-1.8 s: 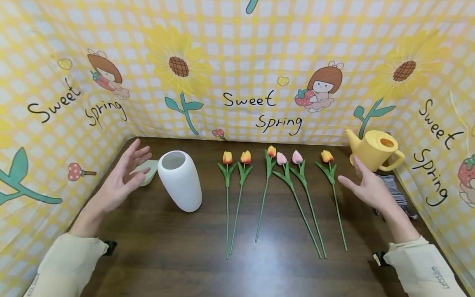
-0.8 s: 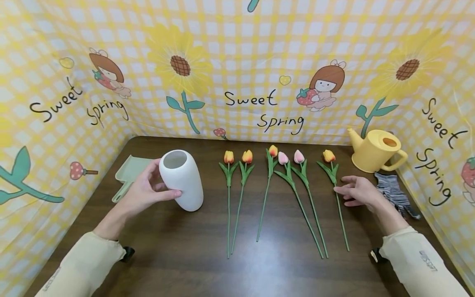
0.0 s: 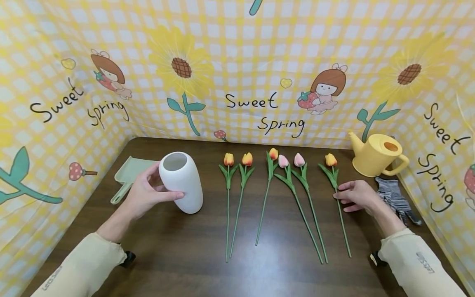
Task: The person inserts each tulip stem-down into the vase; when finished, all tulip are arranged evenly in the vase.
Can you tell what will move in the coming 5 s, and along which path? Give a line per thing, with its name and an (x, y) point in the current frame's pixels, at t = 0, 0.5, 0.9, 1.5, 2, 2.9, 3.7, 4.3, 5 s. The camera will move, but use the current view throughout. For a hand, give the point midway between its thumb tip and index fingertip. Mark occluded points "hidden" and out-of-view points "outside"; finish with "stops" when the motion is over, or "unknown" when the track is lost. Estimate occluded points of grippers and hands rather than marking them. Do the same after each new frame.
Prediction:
yellow-orange tulip: (338, 198) (340, 198) (344, 194) (338, 191) (327, 184) (313, 180) (289, 166) (280, 149) (262, 131)
right hand: (325, 192) (326, 192) (331, 186) (325, 185) (316, 179) (307, 172) (288, 160) (277, 147) (254, 131)

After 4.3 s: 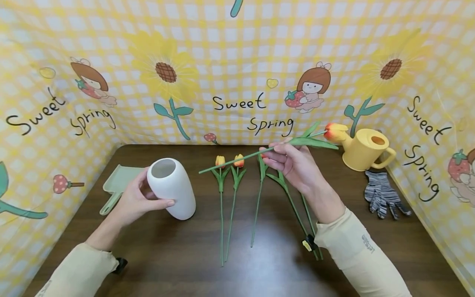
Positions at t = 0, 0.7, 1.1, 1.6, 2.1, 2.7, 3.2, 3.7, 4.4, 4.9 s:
yellow-orange tulip: (268, 149) (249, 132) (238, 123) (217, 125) (195, 132) (171, 135) (163, 144) (153, 152) (148, 160) (152, 163)
right hand: (266, 147) (241, 133) (227, 124) (205, 126) (184, 133) (164, 136) (157, 146) (150, 156) (148, 160) (153, 153)

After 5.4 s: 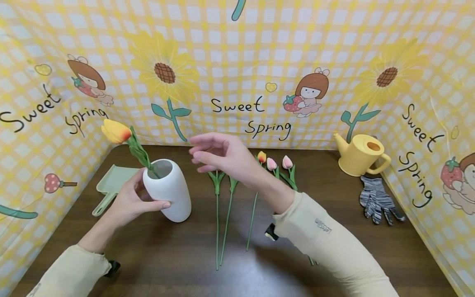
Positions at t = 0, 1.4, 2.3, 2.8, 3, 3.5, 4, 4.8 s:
pink tulip: (295, 186) (295, 186) (298, 203) (293, 199) (293, 199) (294, 201) (295, 202) (299, 203)
right hand: (187, 149) (287, 189) (285, 195) (285, 195) (284, 194) (285, 194) (287, 193) (290, 193)

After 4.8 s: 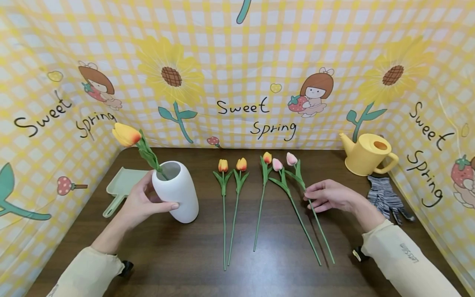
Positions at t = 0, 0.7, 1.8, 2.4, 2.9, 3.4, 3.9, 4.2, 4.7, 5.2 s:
pink tulip: (310, 200) (310, 188) (296, 190) (291, 186) (282, 174) (265, 162) (246, 151) (240, 151) (235, 151) (224, 153)
right hand: (296, 194) (301, 188) (292, 189) (285, 185) (279, 172) (263, 160) (244, 151) (238, 151) (231, 151) (218, 154)

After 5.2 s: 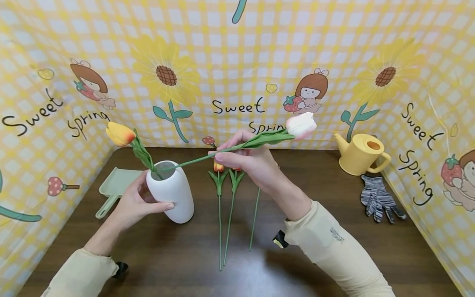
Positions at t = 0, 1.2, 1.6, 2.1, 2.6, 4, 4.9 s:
pink tulip: (220, 153) (190, 144) (178, 146) (171, 147) (164, 148) (148, 158) (148, 158)
right hand: (214, 154) (184, 144) (172, 147) (164, 149) (158, 153) (162, 147) (230, 152)

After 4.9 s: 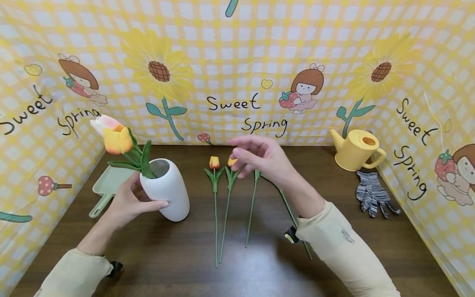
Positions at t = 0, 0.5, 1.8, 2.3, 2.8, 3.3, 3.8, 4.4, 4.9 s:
right hand: (224, 150) (260, 170) (278, 192) (276, 195) stops

